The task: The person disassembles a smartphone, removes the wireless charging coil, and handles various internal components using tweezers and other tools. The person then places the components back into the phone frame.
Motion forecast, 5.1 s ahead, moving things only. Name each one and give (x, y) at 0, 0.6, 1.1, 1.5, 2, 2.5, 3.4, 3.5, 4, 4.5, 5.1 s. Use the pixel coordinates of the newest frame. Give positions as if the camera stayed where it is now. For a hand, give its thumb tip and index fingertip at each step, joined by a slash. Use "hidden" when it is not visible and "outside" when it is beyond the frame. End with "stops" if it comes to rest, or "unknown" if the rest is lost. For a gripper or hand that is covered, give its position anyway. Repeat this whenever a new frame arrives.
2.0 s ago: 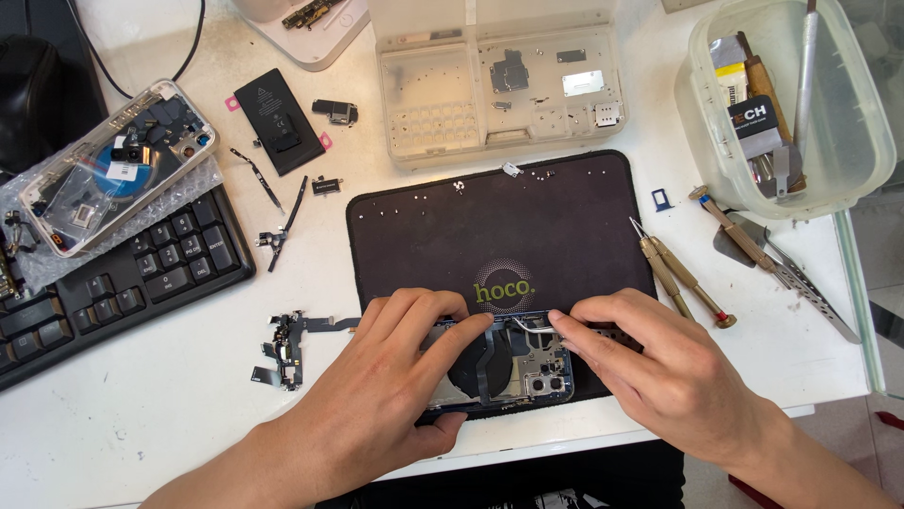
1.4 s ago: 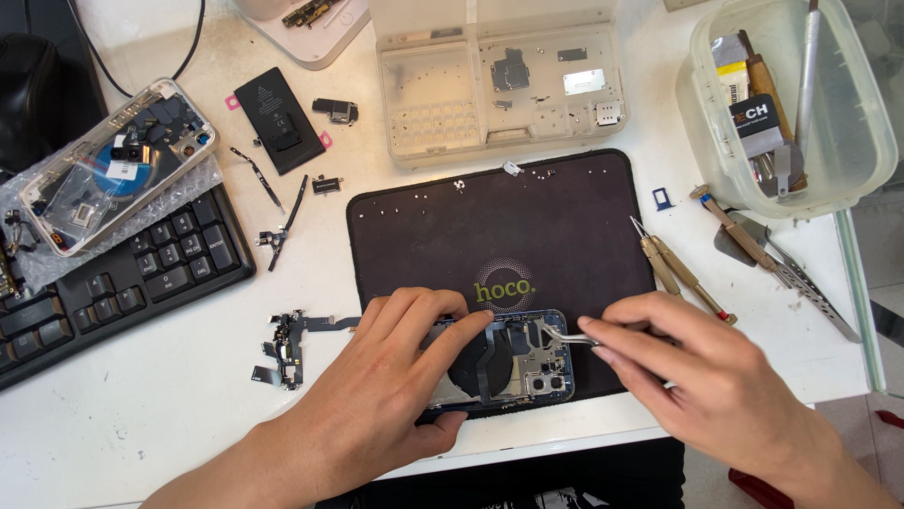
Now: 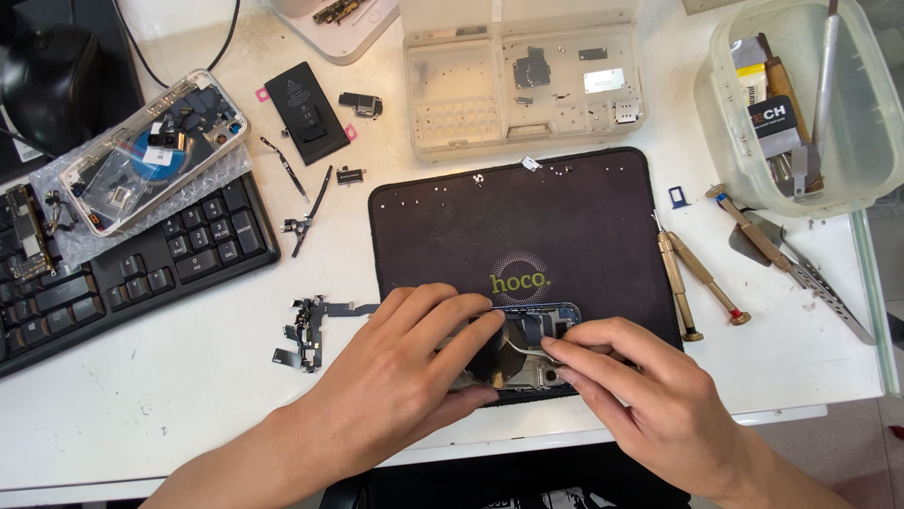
curved metal tweezers: (568, 355) (569, 358) (573, 357) (571, 356) (577, 365) (619, 358) (566, 352) (565, 346) (560, 347) (559, 345) (567, 341)
left hand: (485, 402)/(494, 319) (470, 369)/(468, 356) (464, 368)/(472, 345) (476, 372)/(470, 340) (477, 369)/(469, 343) (466, 376)/(481, 346) (474, 383)/(478, 365) (475, 380)/(477, 366) (479, 381)/(473, 368) (473, 371)/(488, 345) (483, 356)/(493, 336)
right hand: (565, 378)/(547, 343) (568, 379)/(554, 343) (571, 376)/(558, 344) (570, 375)/(558, 341) (574, 386)/(566, 354) (594, 375)/(591, 333) (558, 359)/(546, 324) (556, 356)/(547, 325) (552, 354)/(547, 324) (552, 349)/(541, 318) (558, 333)/(548, 310)

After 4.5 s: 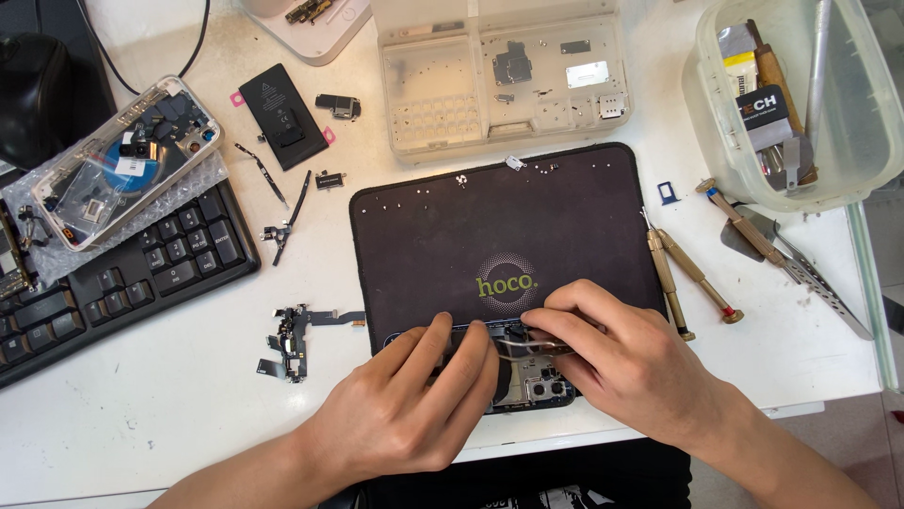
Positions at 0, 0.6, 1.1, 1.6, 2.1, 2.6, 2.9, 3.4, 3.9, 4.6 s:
curved metal tweezers: (552, 348) (560, 343) (561, 342) (563, 340) (561, 339) (561, 337) (562, 337) (562, 337) (566, 332) (573, 325)
left hand: (463, 377)/(478, 350) (474, 361)/(483, 340) (472, 352)/(488, 331) (476, 358)/(489, 333) (484, 364)/(495, 333) (488, 368)/(497, 334) (488, 372)/(495, 338) (491, 372)/(494, 338) (490, 372)/(496, 340) (487, 376)/(496, 348)
right hand: (545, 351)/(533, 320) (551, 335)/(540, 312) (555, 337)/(540, 311) (554, 334)/(542, 311) (556, 333)/(543, 307) (554, 333)/(544, 305) (554, 331)/(544, 303) (557, 334)/(545, 303) (560, 331)/(548, 302) (562, 324)/(549, 304)

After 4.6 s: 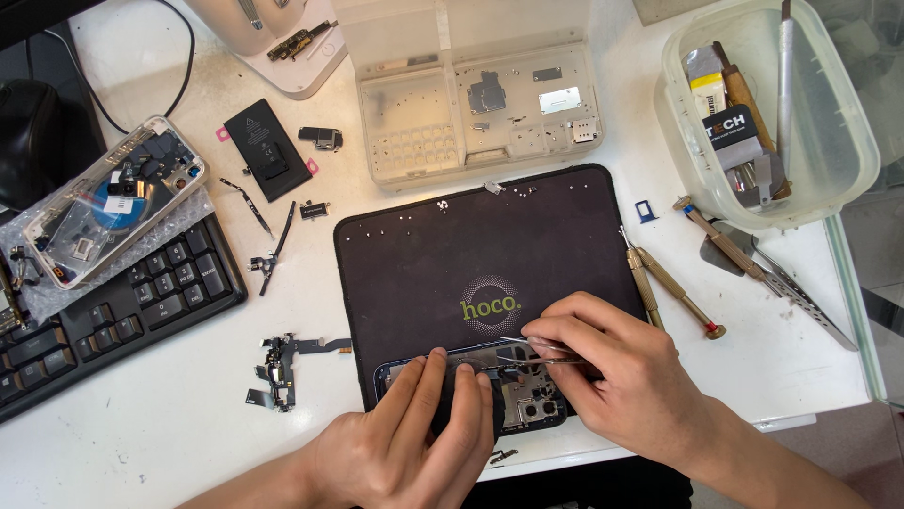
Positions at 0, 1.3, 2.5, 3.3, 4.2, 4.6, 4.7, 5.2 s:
curved metal tweezers: (555, 353) (592, 479) (599, 451) (627, 450) (604, 465) (607, 493) (604, 489) (603, 480)
round wireless charging coil: (477, 397) (492, 454) (509, 450) (508, 454) (514, 452) (513, 457) (513, 457) (511, 448)
left hand: (467, 410)/(476, 381) (523, 473)/(514, 467) (499, 462)/(521, 435) (503, 466)/(526, 443) (496, 451)/(528, 440) (486, 456)/(523, 445) (487, 457)/(522, 443) (485, 450)/(521, 434)
right hand: (545, 351)/(530, 333) (537, 473)/(545, 444) (546, 453)/(552, 444) (579, 455)/(567, 438) (547, 438)/(552, 422) (536, 476)/(558, 432) (535, 471)/(557, 432) (532, 466)/(537, 450)

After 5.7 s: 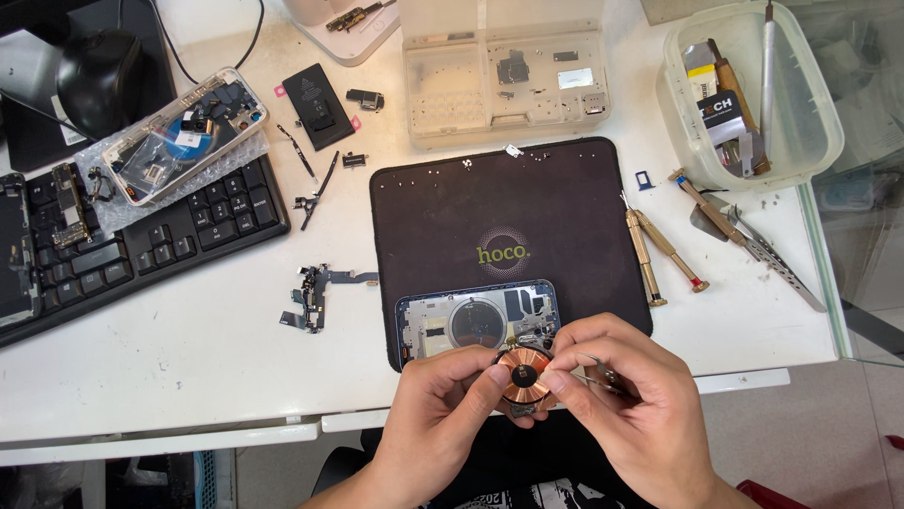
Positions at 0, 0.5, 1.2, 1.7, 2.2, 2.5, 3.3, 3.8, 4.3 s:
round wireless charging coil: (524, 376) (528, 376) (528, 380) (521, 384) (522, 396) (523, 398) stops
left hand: (503, 370)/(534, 372) (517, 391)/(537, 374) (505, 386)/(533, 366) (522, 378)/(527, 373) (521, 374)/(527, 377) (518, 373)/(524, 375) (518, 376)/(523, 379) (520, 379)/(520, 376) (515, 388)/(516, 385)
right hand: (552, 378)/(555, 369) (556, 372)/(558, 362) (558, 375)/(563, 371) (551, 382)/(554, 375) (547, 397)/(555, 387) (550, 388)/(557, 383) (551, 383)/(548, 373) (543, 378)/(545, 362) (542, 388)/(555, 362)

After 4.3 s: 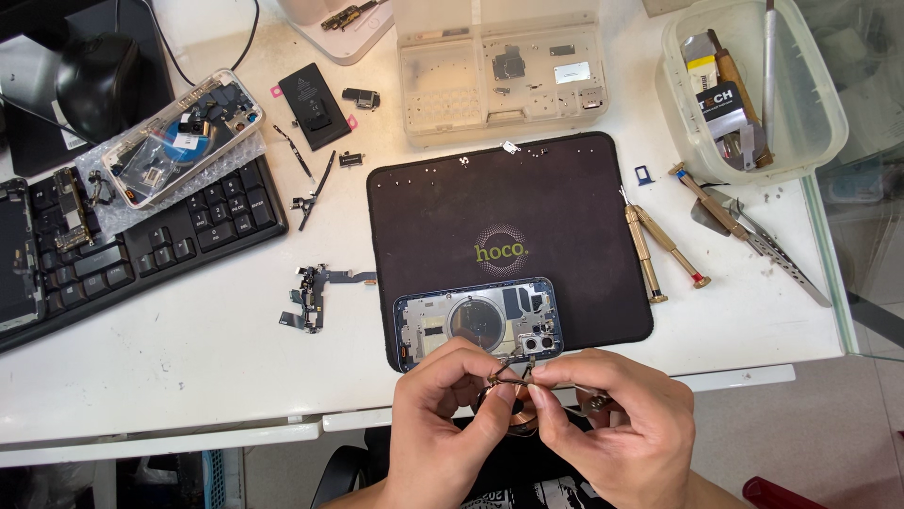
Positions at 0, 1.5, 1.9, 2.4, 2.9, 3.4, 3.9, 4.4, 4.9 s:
curved metal tweezers: (592, 399) (594, 384) (591, 392) (596, 381) (608, 396) (590, 372) (586, 391) (587, 405) (598, 407)
round wireless charging coil: (514, 404) (503, 398) (502, 403) (500, 398) (500, 406) (495, 398) (494, 400) (495, 404) (501, 411)
left hand: (509, 388)/(510, 385) (514, 387)/(506, 381) (511, 390)/(503, 384) (502, 385)/(493, 383) (511, 390)/(501, 382) (501, 381)/(495, 376) (500, 383)/(492, 378) (500, 385)/(491, 377) (503, 394)/(499, 385)
right hand: (536, 388)/(548, 362) (530, 385)/(550, 343) (528, 390)/(548, 344) (527, 384)/(547, 348) (532, 395)/(565, 352) (532, 384)/(546, 343) (530, 391)/(550, 350) (526, 384)/(548, 349) (531, 394)/(560, 347)

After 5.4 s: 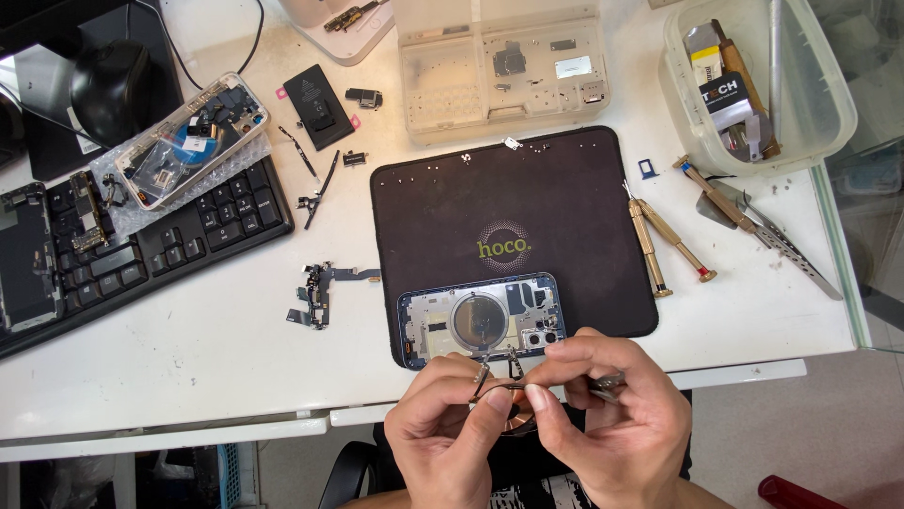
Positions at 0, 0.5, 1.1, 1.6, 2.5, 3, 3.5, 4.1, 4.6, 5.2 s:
curved metal tweezers: (603, 386) (587, 352) (552, 312) (517, 235) (519, 253) (518, 243) (517, 256) (515, 259) (517, 251) (513, 246)
round wireless charging coil: (508, 406) (501, 395) (508, 373) (499, 304) (488, 304) (490, 300) (485, 299) (484, 303) (481, 302) (478, 297)
left hand: (501, 394)/(500, 389) (487, 380)/(486, 378) (483, 370)/(481, 347) (481, 301)/(478, 300) (470, 308)/(462, 306) (471, 301)/(467, 300) (463, 295)/(461, 290) (468, 302)/(459, 290) (468, 297)/(457, 283) (468, 294)/(456, 281)
right hand: (535, 390)/(556, 346) (527, 374)/(538, 326) (512, 353)/(486, 285) (499, 278)/(465, 235) (502, 287)/(474, 253) (499, 282)/(468, 241) (500, 291)/(469, 242) (497, 294)/(467, 242) (493, 292)/(461, 240) (490, 288)/(465, 223)

